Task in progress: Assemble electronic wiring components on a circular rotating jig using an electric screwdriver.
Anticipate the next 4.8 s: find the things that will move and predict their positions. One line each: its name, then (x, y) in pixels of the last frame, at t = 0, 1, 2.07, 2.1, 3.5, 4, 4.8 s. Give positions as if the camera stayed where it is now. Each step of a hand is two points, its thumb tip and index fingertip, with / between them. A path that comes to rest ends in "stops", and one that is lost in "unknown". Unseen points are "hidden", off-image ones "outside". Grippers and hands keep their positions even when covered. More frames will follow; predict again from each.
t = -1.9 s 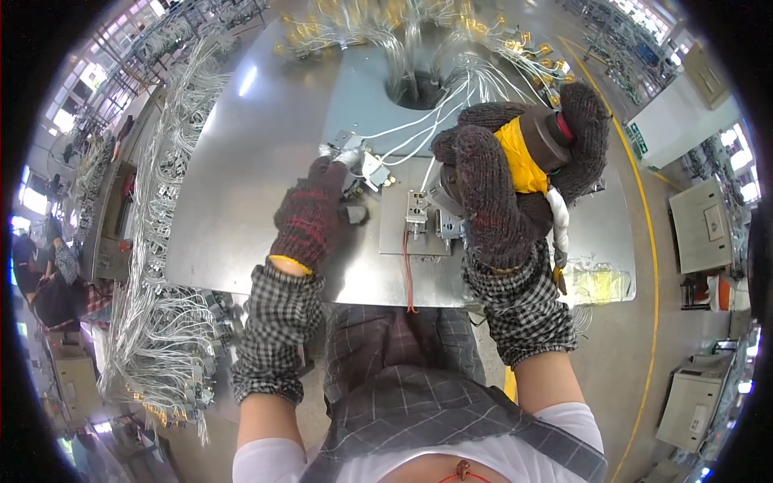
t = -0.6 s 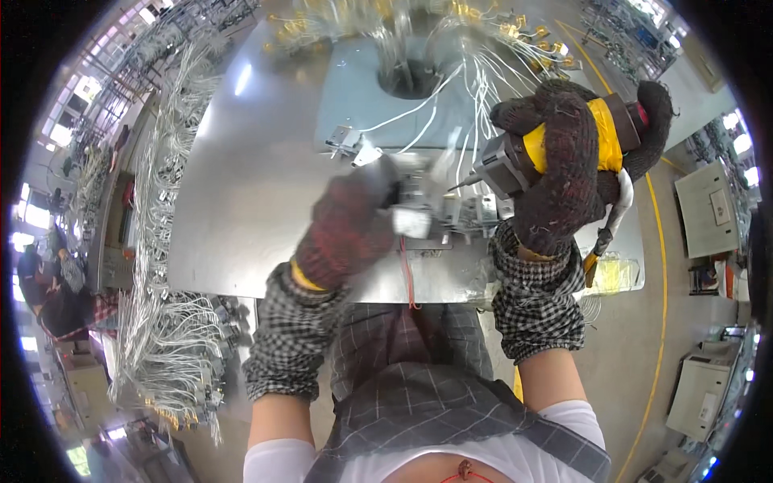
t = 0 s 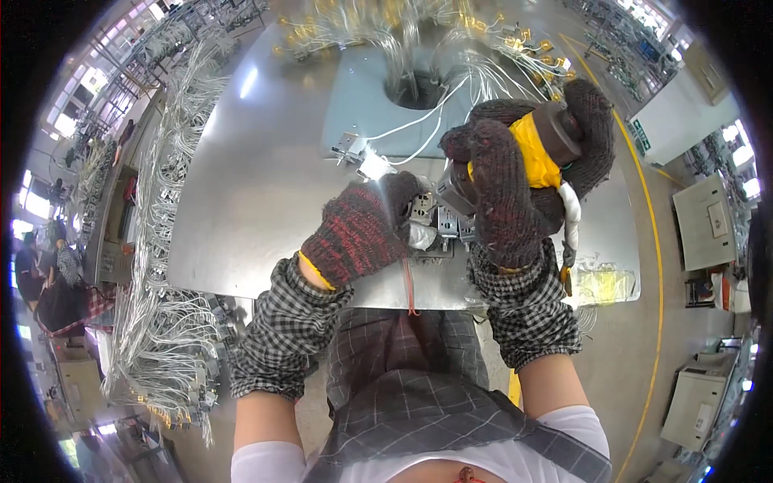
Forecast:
electric screwdriver wrapped in yellow tape: (529, 152) (521, 159) (538, 156) (531, 158) (533, 150) (523, 161) (461, 203)
metal thermostat with white lead: (423, 209) (442, 249) (442, 249) (442, 249) hidden hidden hidden
metal thermostat with white lead: (350, 149) (368, 134) (425, 208) (425, 208) (463, 228) (463, 228) hidden
metal thermostat with white lead: (374, 167) (374, 167) (374, 167) (374, 167) (410, 210) (419, 210) hidden
bundle of wired thermostats: (336, 29) (336, 29) (336, 29) (336, 29) (336, 29) (336, 29) (315, 29)
left hand: (424, 231)/(416, 189) (378, 163)/(378, 108) (431, 245)/(424, 188) (431, 246)/(424, 187) (433, 243)/(420, 187) (432, 244)/(420, 193) (372, 49)/(386, 42)
right hand: (481, 131)/(578, 86) (479, 132)/(588, 78) (498, 133)/(593, 86) (491, 133)/(587, 84) (517, 131)/(604, 81) (488, 143)/(571, 91) (431, 180)/(458, 145)

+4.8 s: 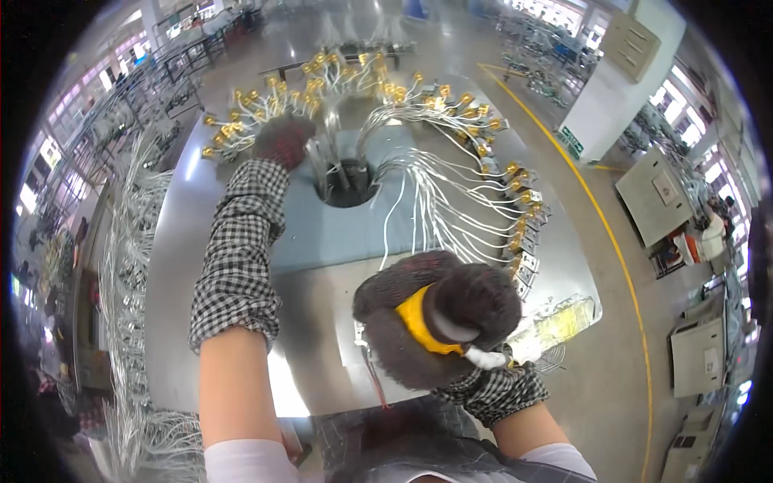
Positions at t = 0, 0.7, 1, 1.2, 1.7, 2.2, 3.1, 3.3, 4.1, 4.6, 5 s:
electric screwdriver wrapped in yellow tape: (425, 319) (412, 303) (434, 290) (486, 258) (451, 329) (546, 243) (516, 236) (514, 263) (472, 284) (469, 281) (467, 274)
metal thermostat with white lead: hidden hidden hidden (385, 313) (385, 313) (385, 313) (420, 315) hidden hidden hidden hidden
bundle of wired thermostats: (263, 121) (228, 209) (307, 296) (304, 244) (267, 265) (256, 245) stops
metal thermostat with white lead: hidden hidden hidden hidden (324, 316) (324, 316) (371, 310) (380, 310) stops
metal thermostat with white lead: hidden hidden hidden hidden hidden hidden hidden hidden hidden (337, 331) (353, 335)
left hand: (320, 134)/(333, 124) (309, 152)/(302, 150) (326, 132)/(329, 112) (333, 74)/(308, 46) (295, 314)/(282, 280) (340, 329)/(323, 274) (398, 337)/(376, 287) (401, 337)/(378, 290) (402, 336)/(376, 291) (343, 351)/(348, 311) (369, 353)/(366, 306)
right hand: (394, 302)/(416, 262) (363, 295)/(386, 239) (372, 296)/(408, 246) (458, 281)/(508, 218) (431, 332)/(455, 275) (533, 238)/(545, 201) (509, 220)/(568, 158) (488, 246)/(567, 173) (440, 276)/(534, 199) (411, 271)/(510, 199) (422, 268)/(523, 183)

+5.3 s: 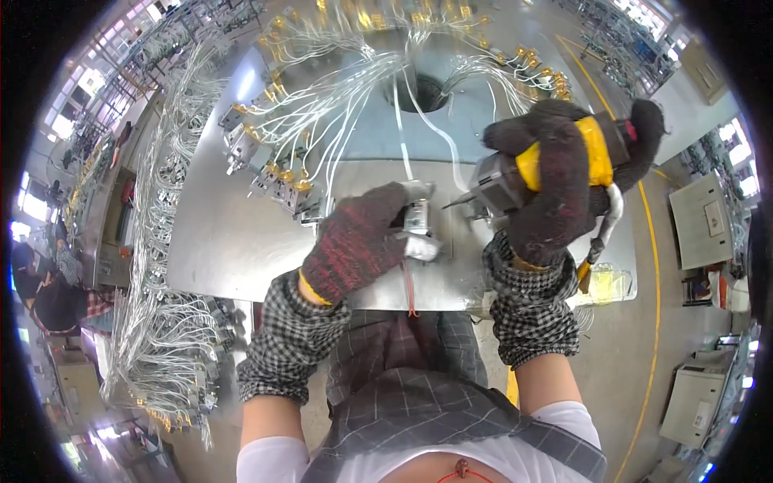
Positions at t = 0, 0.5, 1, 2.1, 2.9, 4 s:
electric screwdriver wrapped in yellow tape: (563, 157) (519, 159) (505, 169) (521, 152) (530, 169) (511, 165)
metal thermostat with white lead: (417, 215) (418, 208) (418, 210) (446, 210) (446, 210) hidden
metal thermostat with white lead: hidden hidden hidden (388, 225) (409, 220) (409, 217)
left hand: (435, 251)/(424, 193) (432, 245)/(422, 194) (411, 233)/(413, 181) (415, 226)/(411, 193) (425, 240)/(424, 191) (291, 163)/(279, 121)
right hand: (549, 132)/(633, 101) (479, 143)/(578, 89) (462, 147)/(568, 93) (489, 127)/(508, 79) (515, 135)/(607, 100) (456, 143)/(553, 87)

